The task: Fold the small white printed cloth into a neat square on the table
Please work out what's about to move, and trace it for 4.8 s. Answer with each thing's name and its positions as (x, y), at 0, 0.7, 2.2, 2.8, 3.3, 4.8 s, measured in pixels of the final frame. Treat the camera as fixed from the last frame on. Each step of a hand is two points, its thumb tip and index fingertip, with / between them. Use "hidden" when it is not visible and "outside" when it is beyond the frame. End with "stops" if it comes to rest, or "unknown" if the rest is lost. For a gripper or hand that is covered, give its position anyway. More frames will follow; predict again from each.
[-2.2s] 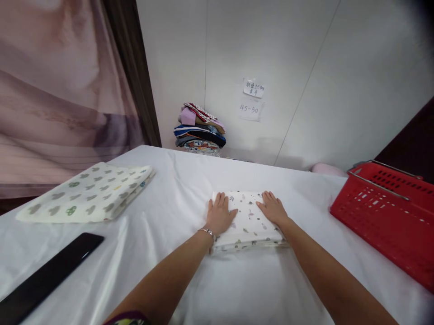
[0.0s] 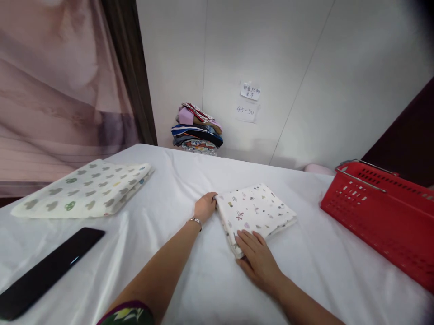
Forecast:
left hand: (213, 201)/(218, 196) (248, 240)/(250, 226) (241, 249)/(258, 239) (245, 254)/(259, 240) (238, 237)/(242, 235) (254, 257)/(256, 232)
right hand: (242, 261)/(234, 239) (248, 266)/(240, 247) (277, 216)/(275, 208) (271, 202)/(274, 197) (284, 222)/(287, 215) (222, 208)/(222, 195)

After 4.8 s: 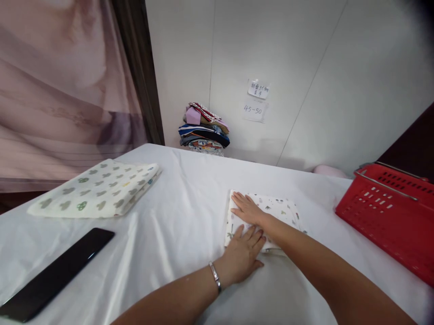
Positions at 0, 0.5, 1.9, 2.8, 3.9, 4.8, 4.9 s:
small white printed cloth: (264, 221) (265, 220) (267, 217) (293, 236) (261, 241) stops
left hand: (266, 265)/(267, 238) (253, 249)/(266, 238) (247, 237)/(259, 223) (253, 205)/(249, 178) (238, 198)/(237, 189) (249, 214)/(245, 200) (243, 210)/(237, 197)
right hand: (231, 210)/(230, 197) (289, 258)/(280, 235) (312, 237)/(291, 221) (359, 227)/(342, 207) (280, 209)/(278, 197) (283, 218)/(285, 207) (288, 222)/(291, 210)

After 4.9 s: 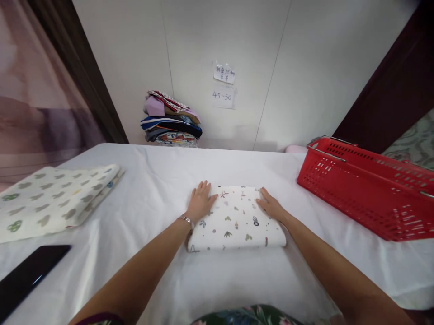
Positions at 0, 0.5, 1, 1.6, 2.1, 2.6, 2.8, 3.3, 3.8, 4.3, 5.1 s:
small white printed cloth: (236, 218) (229, 216) (211, 205) (210, 201) stops
left hand: (215, 196)/(210, 185) (205, 196)/(198, 187) (221, 193)/(222, 191) (248, 196)/(247, 199) (255, 199)/(250, 199) (251, 195)/(249, 197) stops
right hand: (257, 199)/(260, 189) (262, 221)/(267, 207) (257, 204)/(256, 199) (254, 196)/(254, 197) stops

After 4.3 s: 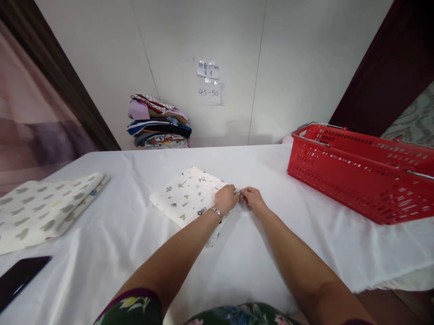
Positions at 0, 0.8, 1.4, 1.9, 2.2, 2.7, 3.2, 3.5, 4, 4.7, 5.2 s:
left hand: (236, 193)/(235, 193) (237, 193)/(236, 192) (238, 203)/(239, 198) (223, 234)/(229, 215) (212, 244)/(223, 222) (174, 252)/(193, 232) (183, 243)/(188, 235) (184, 244)/(190, 237) (183, 239)/(186, 235) (184, 243)/(188, 240) (189, 240)/(192, 240)
right hand: (241, 191)/(242, 194) (241, 192)/(241, 193) (239, 190)/(238, 191) (241, 191)/(239, 191) (240, 194)/(235, 188) (234, 211)/(231, 212) (216, 228)/(210, 222) (218, 222)/(213, 224) (219, 221)/(212, 220) (221, 223)/(213, 225) (221, 221)/(212, 225)

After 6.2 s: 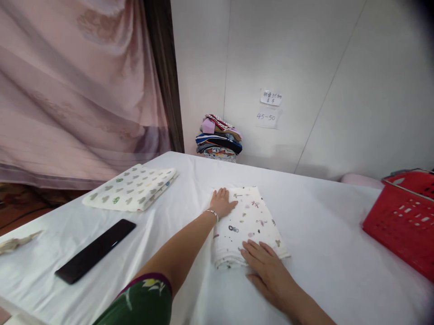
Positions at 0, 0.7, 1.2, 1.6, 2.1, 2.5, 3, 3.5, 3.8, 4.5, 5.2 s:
left hand: (236, 201)/(228, 191) (249, 200)/(243, 191) (223, 199)/(215, 194) (228, 199)/(223, 192) (241, 239)/(239, 222) stops
right hand: (253, 274)/(240, 252) (254, 267)/(248, 243) (273, 241)/(272, 227) (276, 250)/(270, 239) (255, 222)/(257, 207) (253, 215)/(259, 204) (249, 205)/(255, 197) unknown

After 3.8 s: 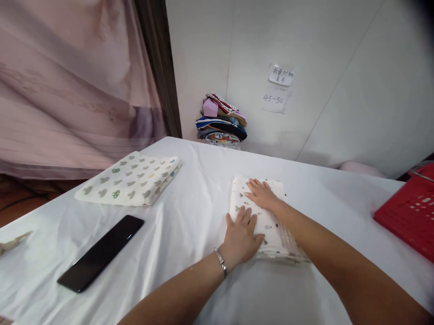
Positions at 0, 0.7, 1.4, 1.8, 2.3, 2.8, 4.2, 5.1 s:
left hand: (264, 235)/(258, 216) (249, 218)/(242, 204) (258, 232)/(257, 225) (260, 248)/(261, 244) (261, 245)/(259, 245) (262, 250)/(261, 245) (266, 252)/(265, 253) (264, 250)/(264, 254)
right hand: (247, 193)/(247, 183) (292, 235)/(292, 216) (295, 251)/(288, 239) (285, 257)/(279, 251) (288, 257)/(281, 255) stops

